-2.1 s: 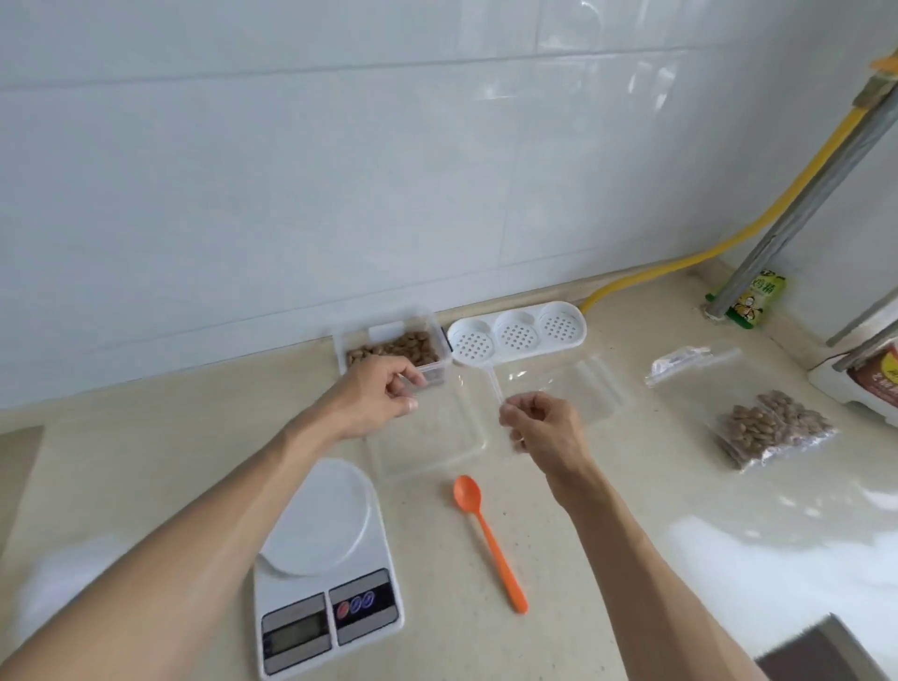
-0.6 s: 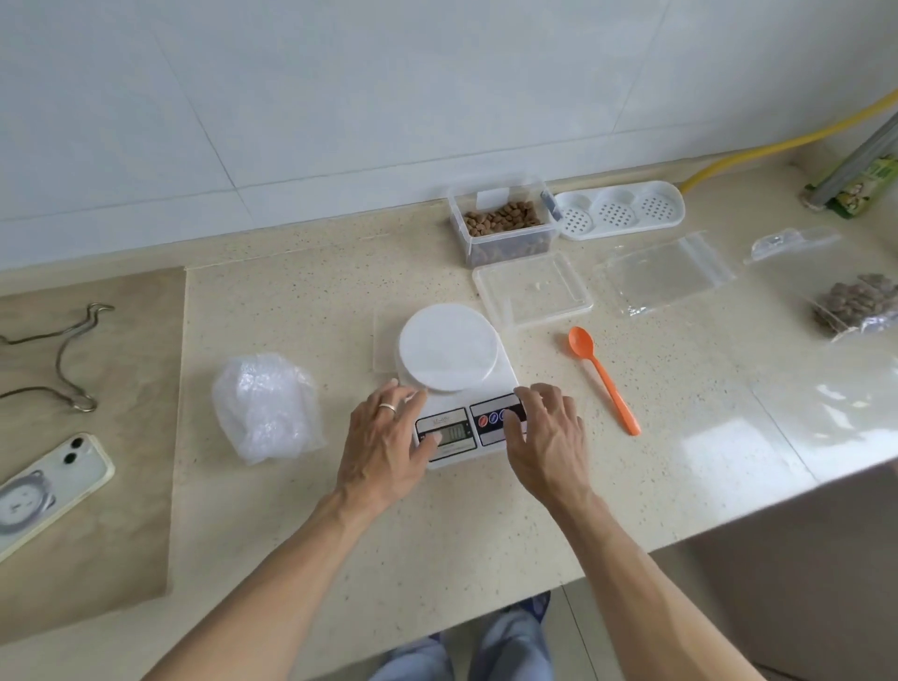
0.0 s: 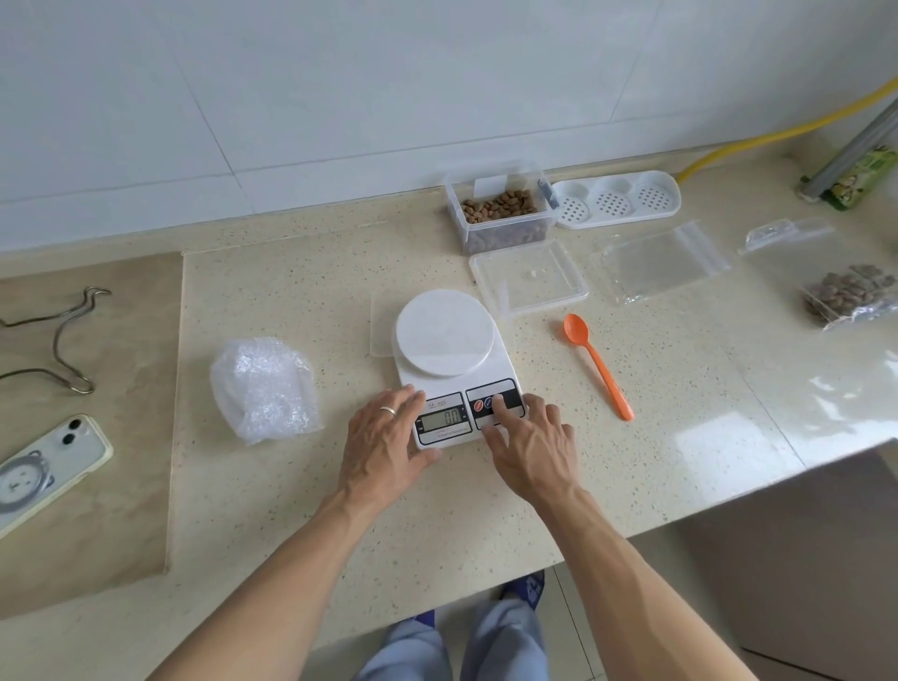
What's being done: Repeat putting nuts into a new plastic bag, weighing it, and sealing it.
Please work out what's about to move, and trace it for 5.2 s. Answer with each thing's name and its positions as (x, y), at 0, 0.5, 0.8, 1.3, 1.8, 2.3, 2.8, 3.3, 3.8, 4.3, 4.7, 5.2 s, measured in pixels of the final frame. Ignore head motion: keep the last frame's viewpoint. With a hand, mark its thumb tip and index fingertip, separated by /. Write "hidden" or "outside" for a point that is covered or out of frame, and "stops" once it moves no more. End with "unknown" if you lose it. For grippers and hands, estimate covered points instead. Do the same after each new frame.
orange plastic spoon: (598, 364) (598, 364) (598, 364) (596, 355) (539, 293) (554, 258) (556, 209) (571, 172) (530, 180) (541, 192) (544, 168) (530, 192)
clear zip bag: (425, 326) (425, 326) (425, 326) (425, 326) (425, 326) (476, 293) (472, 249) (467, 202) (479, 206) (450, 198) (438, 203) (432, 212)
left hand: (438, 453)/(417, 391) (453, 431)/(431, 383) (500, 380)/(486, 340) (518, 331)/(506, 303) (473, 292)/(457, 268) (494, 239)/(504, 251) (500, 194)/(507, 210) (459, 164)/(442, 186) (514, 240)/(491, 152) (479, 223)/(455, 167) (459, 220)/(434, 167) (449, 223)/(424, 177)
right hand: (488, 420)/(496, 392) (500, 417)/(515, 385) (584, 400)/(616, 383) (595, 359)/(596, 376) (520, 301)/(528, 299) (536, 273)/(533, 276) (534, 244)/(530, 244) (535, 199)/(538, 192) (504, 199)/(499, 203) (542, 215)/(531, 219) (552, 170)/(565, 158) (555, 174)/(548, 180)

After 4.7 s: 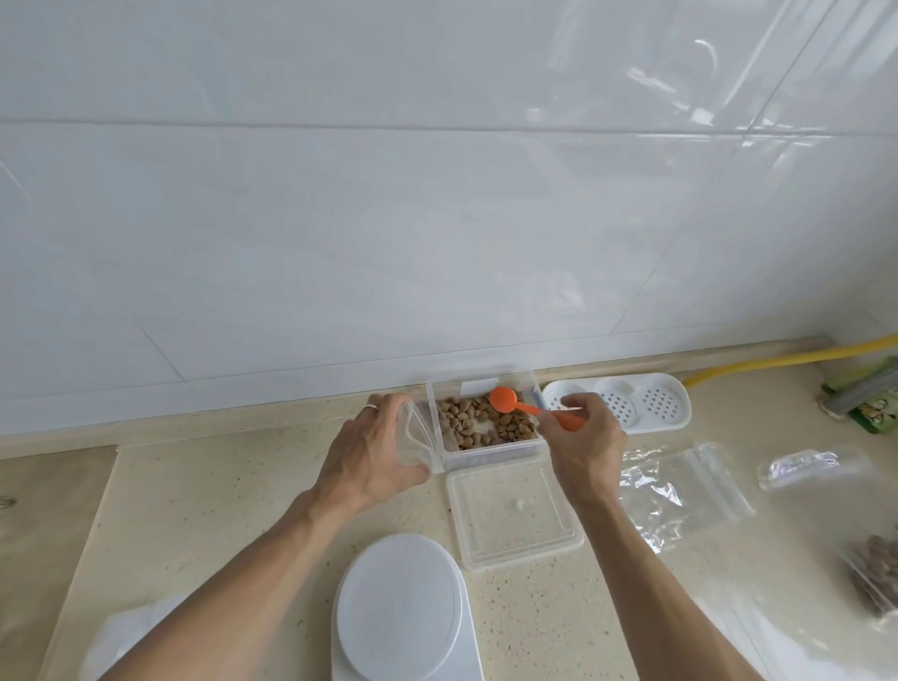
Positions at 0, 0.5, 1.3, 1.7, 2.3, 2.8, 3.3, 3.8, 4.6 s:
orange plastic spoon: (535, 410) (519, 422) (547, 402) (519, 389) (500, 369) (545, 387) (503, 423) (543, 393) (514, 374)
clear zip bag: (410, 438) (404, 437) (435, 407) (463, 407) (448, 393) (426, 403) (404, 417) (435, 404) (453, 402)
left hand: (431, 466)/(410, 397) (421, 459)/(400, 398) (445, 425)/(429, 365) (470, 428)/(466, 355) (478, 417)/(445, 355) (442, 419)/(414, 363) (411, 433)/(391, 378) (445, 417)/(428, 366) (466, 414)/(440, 355)
right hand: (544, 414)/(558, 403) (548, 406)/(540, 409) (588, 400)/(580, 396) (562, 378)/(553, 382) (532, 358)/(521, 359) (572, 378)/(564, 376) (536, 417)/(527, 415) (583, 396)/(574, 394) (549, 372)/(539, 368)

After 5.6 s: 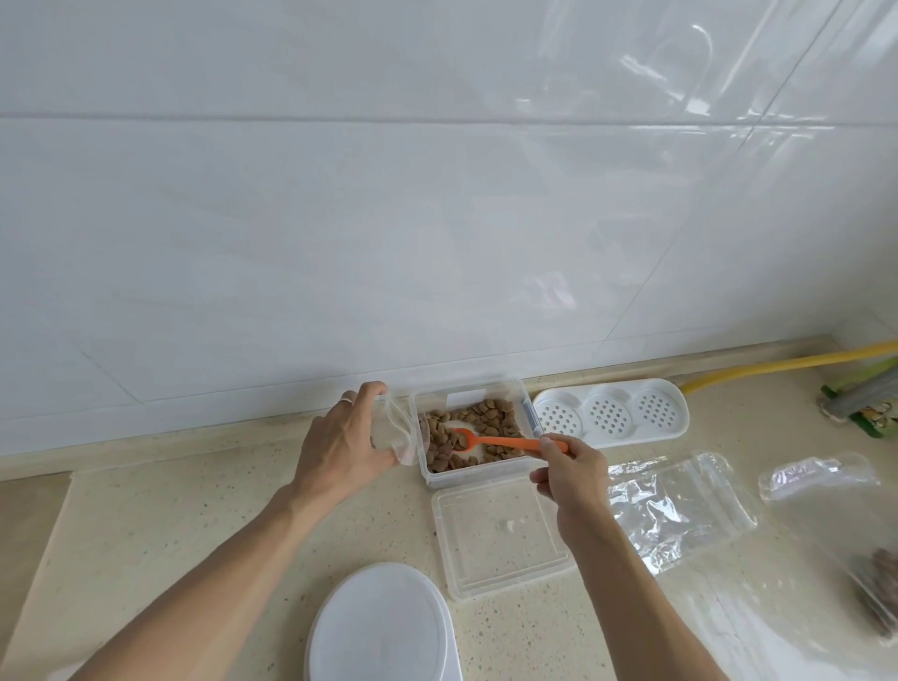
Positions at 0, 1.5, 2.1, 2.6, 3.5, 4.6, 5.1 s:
orange plastic spoon: (509, 442) (538, 395) (480, 448) (522, 434) (504, 398) outside outside
clear zip bag: (393, 430) (406, 413) (364, 436) (409, 431) (439, 416) (564, 656) (583, 655)
left hand: (402, 446)/(383, 389) (429, 430)/(396, 370) (401, 465)/(350, 385) (416, 450)/(400, 385) (454, 429)/(425, 364) outside/(572, 589) outside/(584, 585)
right hand: (545, 439)/(537, 437) (571, 388)/(563, 384) (512, 435)/(506, 437) (564, 434)/(557, 436) (539, 394)/(532, 391) outside (732, 676)/outside

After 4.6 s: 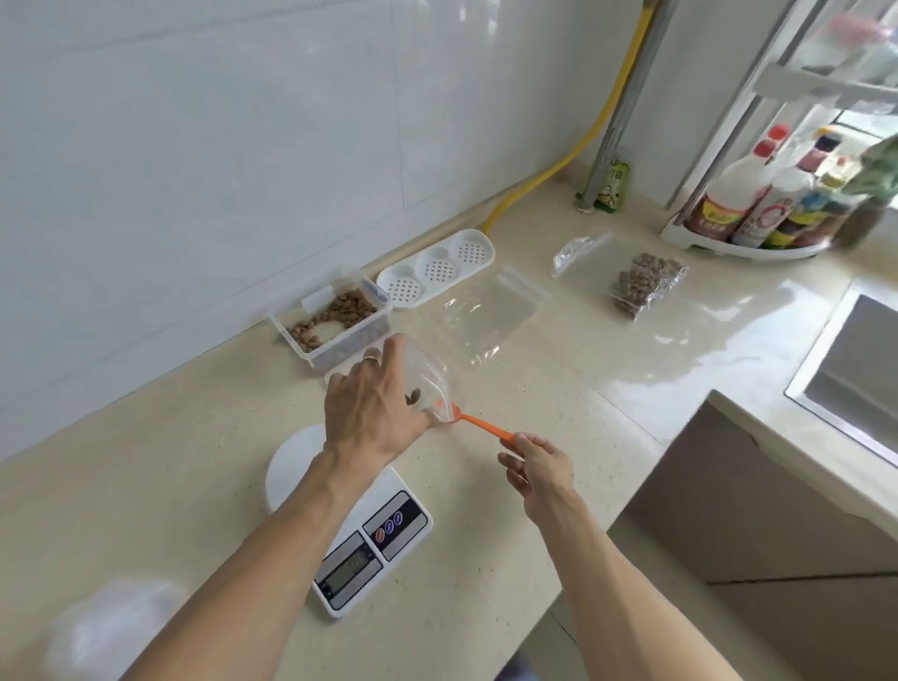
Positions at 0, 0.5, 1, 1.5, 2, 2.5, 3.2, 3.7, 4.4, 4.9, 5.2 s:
orange plastic spoon: (484, 425) (452, 437) stops
clear zip bag: (422, 389) (432, 381) (401, 366) (327, 438) (329, 456) (339, 458) (339, 458) (339, 458) (341, 407) (346, 367) (352, 362)
left hand: (448, 403)/(399, 338) (459, 402)/(404, 331) (413, 377)/(383, 337) (307, 435)/(301, 427) (275, 457)/(261, 434) (283, 538)/(248, 504) (293, 535)/(258, 496) (357, 418)/(335, 389) (342, 339)/(323, 364) (309, 288)/(314, 310) (318, 285)/(324, 306)
right hand: (517, 440)/(513, 439) (488, 326)/(493, 370) (412, 309)/(409, 324) (400, 363)/(395, 372) (391, 392)/(400, 382) (324, 424)/(327, 377) (339, 433)/(348, 384) (439, 390)/(447, 380) (389, 383)/(391, 393) (392, 299)/(378, 320) (391, 293)/(387, 317)

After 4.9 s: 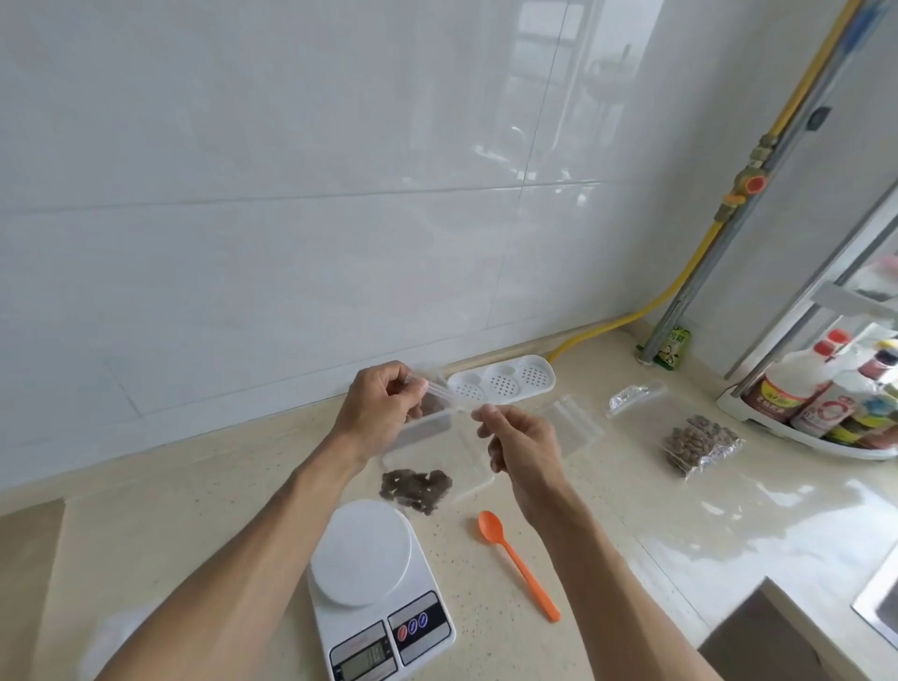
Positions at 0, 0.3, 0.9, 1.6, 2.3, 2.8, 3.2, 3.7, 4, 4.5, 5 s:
clear zip bag: (432, 452) (444, 450) (455, 464) (516, 446) (667, 381) (670, 420) (662, 429) stops
clear zip bag: (564, 428) (564, 428) (564, 428) (564, 428) (564, 428) (564, 428) (564, 428) (564, 428) (534, 444) (547, 441) (487, 451)
left hand: (420, 380)/(421, 399) (435, 382)/(435, 399) (468, 387)/(466, 401) (514, 376)/(513, 391) (650, 341)/(655, 348) (663, 373)/(653, 378) (669, 383)/(639, 376) (578, 403)/(556, 395) (544, 458)/(513, 419) (540, 422)/(548, 420) (450, 440)/(464, 433)
right hand: (484, 405)/(469, 420) (487, 402)/(481, 420) (477, 392)/(479, 415) (562, 389)/(554, 401) (693, 419)/(691, 413) (718, 417)/(725, 413) (717, 423)/(725, 416) (606, 399)/(608, 401) (566, 433)/(574, 419) (577, 412)/(588, 401) (538, 425)/(539, 431)

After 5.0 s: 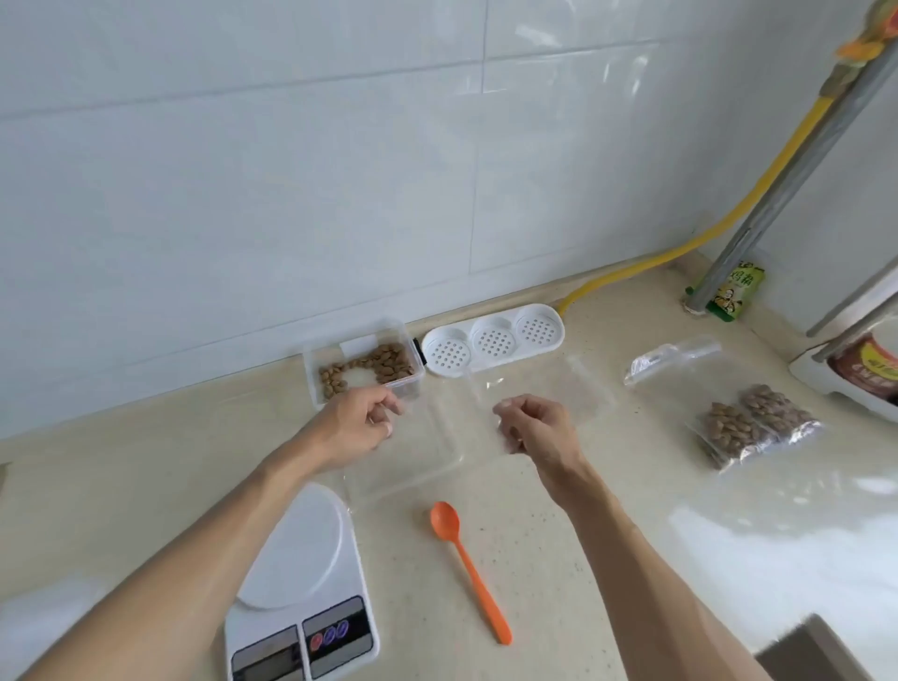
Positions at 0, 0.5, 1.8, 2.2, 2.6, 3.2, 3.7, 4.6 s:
orange plastic spoon: (470, 569) (470, 569) (470, 569) (470, 569) (470, 569) (465, 564) (401, 482) (345, 406)
clear zip bag: (438, 438) (262, 551) (252, 565) (252, 565) (252, 565) (252, 565) (252, 565) (254, 492)
left hand: (383, 427)/(399, 420) (233, 513)/(243, 495) outside/(221, 632) outside/(218, 635) outside/(234, 628) (374, 551)/(370, 489) (302, 502)/(294, 452) (306, 403)/(316, 431)
right hand: (498, 411)/(496, 420) (362, 507)/(352, 514) outside/(337, 617) outside/(334, 618) (357, 673)/(372, 611) (474, 581)/(487, 581) (383, 492)/(396, 499) (332, 446)/(328, 444)

